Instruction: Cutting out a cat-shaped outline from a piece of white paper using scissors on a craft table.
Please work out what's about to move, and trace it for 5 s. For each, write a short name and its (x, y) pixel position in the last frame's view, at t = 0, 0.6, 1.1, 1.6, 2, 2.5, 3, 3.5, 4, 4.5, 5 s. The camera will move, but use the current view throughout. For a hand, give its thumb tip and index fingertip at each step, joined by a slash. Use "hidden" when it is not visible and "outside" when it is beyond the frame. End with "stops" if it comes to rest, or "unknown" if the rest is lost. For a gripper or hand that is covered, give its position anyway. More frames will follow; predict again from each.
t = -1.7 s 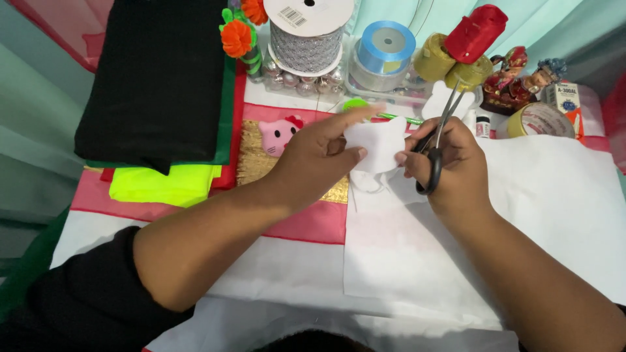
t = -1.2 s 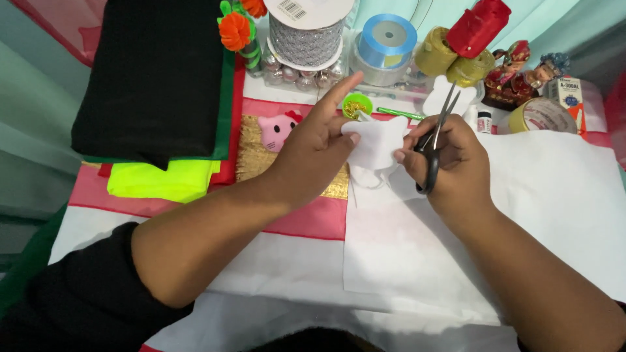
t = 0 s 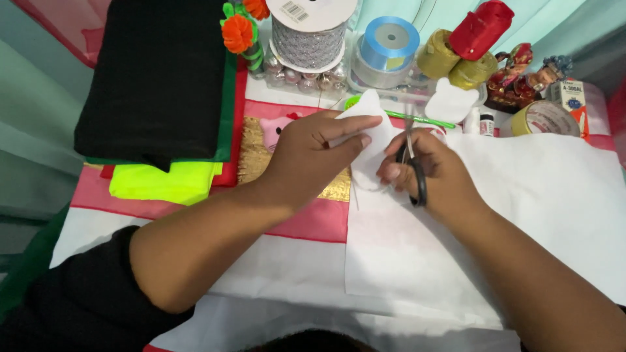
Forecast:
black-handled scissors: (411, 159) (409, 165) (411, 165) (412, 164) (411, 163) (410, 163) (408, 165) (410, 162) (418, 154) (457, 132) (475, 130)
white cat-head cutout: (370, 125) (374, 123) (376, 124) (377, 126) (376, 124) (374, 121) (370, 120) (366, 120) (370, 120) (389, 154) (402, 144)
left hand: (361, 139)/(375, 116) (356, 142)/(373, 111) (355, 145)/(374, 114) (358, 148)/(377, 117) (357, 145)/(374, 114) (352, 141)/(377, 107) (344, 139)/(371, 105) (341, 138)/(368, 102) (351, 142)/(373, 106) (364, 167)/(383, 112) (376, 160)/(374, 92)
right hand: (385, 169)/(390, 153) (382, 174)/(387, 165) (384, 174)/(388, 167) (387, 172)/(392, 165) (386, 173)/(393, 164) (385, 177)/(392, 166) (381, 180)/(389, 168) (383, 177)/(390, 166) (387, 163)/(394, 151) (415, 146)/(436, 132) (431, 134)/(455, 130)

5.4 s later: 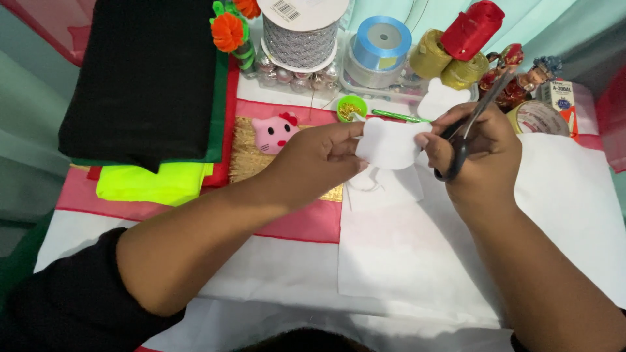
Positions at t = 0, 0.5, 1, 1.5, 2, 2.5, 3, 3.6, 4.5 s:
black-handled scissors: (464, 130) (488, 120) (446, 133) (496, 98) (449, 119) (448, 116) (474, 119) (429, 169) (407, 149)
white cat-head cutout: (392, 143) (330, 71) (340, 115) (354, 130) (358, 142) (362, 147) (361, 147) (368, 172) (364, 162)
white cat-head cutout: (442, 100) (442, 100) (438, 100) (445, 103) (436, 103) (436, 105) (450, 112) (416, 134) (372, 163)
left hand: (366, 164)/(380, 130) (304, 58)/(320, 57) (319, 109)/(342, 105) (336, 129)/(355, 110) (335, 140)/(355, 123) (344, 146)/(363, 134) (340, 146)/(357, 133) (366, 164)/(369, 163) (363, 152)/(372, 150)
right hand: (419, 135)/(443, 128) (441, 118)/(467, 108) (428, 140)/(432, 121) (479, 117)/(488, 100) (441, 122)/(453, 85) (447, 121)/(453, 85) (446, 118)/(462, 97) (391, 193)/(390, 149) (385, 170)/(388, 129)

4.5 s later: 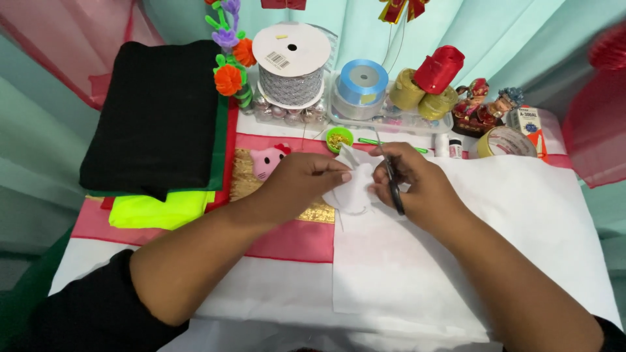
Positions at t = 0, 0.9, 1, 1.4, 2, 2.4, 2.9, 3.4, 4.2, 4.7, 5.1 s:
black-handled scissors: (389, 173) (414, 158) (404, 172) (394, 174) (426, 156) (432, 156) (419, 166) (416, 169) (418, 168) (419, 164) (420, 162)
white cat-head cutout: (351, 186) (355, 188) (353, 194) (350, 188) (348, 163) (338, 155) (362, 176) (364, 177) (364, 174) (354, 165) (362, 177)
white cat-head cutout: (358, 186) (362, 187) (358, 194) (355, 188) (381, 161) (379, 169) (366, 177) (366, 177) (366, 174) (356, 165) (364, 177)
left hand: (349, 177)/(358, 174) (353, 179)/(356, 167) (357, 185)/(359, 176) (350, 174)/(353, 181) (342, 161)/(352, 146) (319, 151)/(314, 108) (339, 167)/(357, 156) (336, 163)/(357, 154) (363, 180)/(368, 167) (347, 164)/(353, 160) (357, 178)/(364, 167)
right hand: (371, 192)/(372, 156) (382, 176)/(397, 151) (376, 187)/(386, 162) (369, 191)/(377, 161) (394, 163)/(413, 141) (397, 167)/(418, 144) (382, 173)/(403, 156) (379, 173)/(401, 157) (382, 172)/(406, 159) (380, 168)/(404, 152) (383, 172)/(402, 151)

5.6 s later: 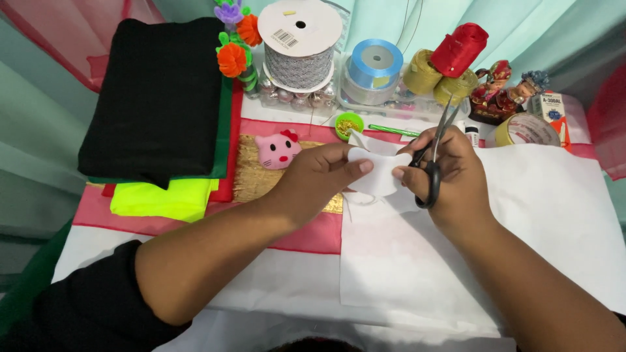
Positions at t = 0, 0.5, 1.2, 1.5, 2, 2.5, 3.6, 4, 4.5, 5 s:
black-handled scissors: (433, 158) (438, 159) (441, 155) (445, 153) (446, 149) (435, 155) (418, 154) (418, 152) (436, 145) (435, 153)
white cat-head cutout: (378, 173) (378, 175) (377, 178) (379, 174) (376, 162) (374, 161) (364, 149) (368, 151) (374, 162) (374, 164)
white cat-head cutout: (379, 173) (379, 175) (378, 178) (380, 174) (377, 162) (375, 161) (365, 149) (369, 151) (375, 162) (375, 164)
left hand: (370, 162)/(375, 161) (366, 164)/(368, 172) (362, 150)/(373, 169) (367, 163)/(368, 180) (370, 166)/(373, 161) (368, 172)/(371, 162) (354, 143)/(363, 149) (356, 146)/(365, 152) (361, 157)/(371, 161) (361, 161)/(369, 161)
right hand: (397, 169)/(421, 147) (401, 167)/(425, 149) (401, 162)/(425, 143) (404, 159)/(428, 144) (404, 155)/(428, 137) (396, 164)/(418, 145) (385, 169)/(399, 141) (386, 165)/(399, 144) (404, 147)/(411, 137) (399, 161)/(418, 143)

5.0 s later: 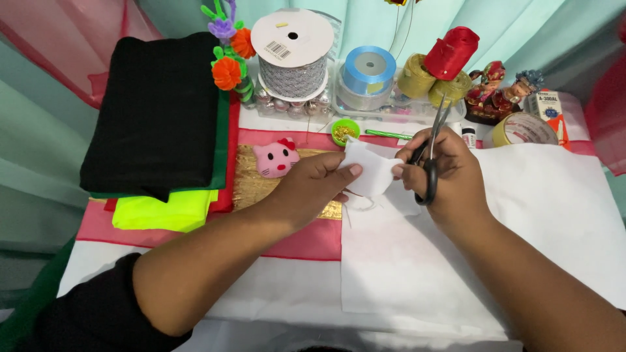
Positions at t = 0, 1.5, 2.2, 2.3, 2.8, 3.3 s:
black-handled scissors: (430, 156) (435, 152) (444, 149) (434, 159) (423, 164) (400, 182)
white cat-head cutout: (370, 169) (370, 164) (377, 181) (369, 192) (346, 168) (349, 174)
white cat-head cutout: (371, 169) (371, 164) (377, 181) (369, 192) (346, 168) (349, 174)
left hand: (357, 167)/(365, 167) (345, 178)/(351, 112) (371, 190)/(376, 149) (372, 198)/(377, 168) (361, 169)/(358, 158) (367, 179)/(359, 172)
right hand: (395, 165)/(413, 147) (400, 164)/(416, 147) (404, 160)/(423, 143) (392, 172)/(412, 151) (387, 177)/(401, 155) (370, 199)/(379, 173)

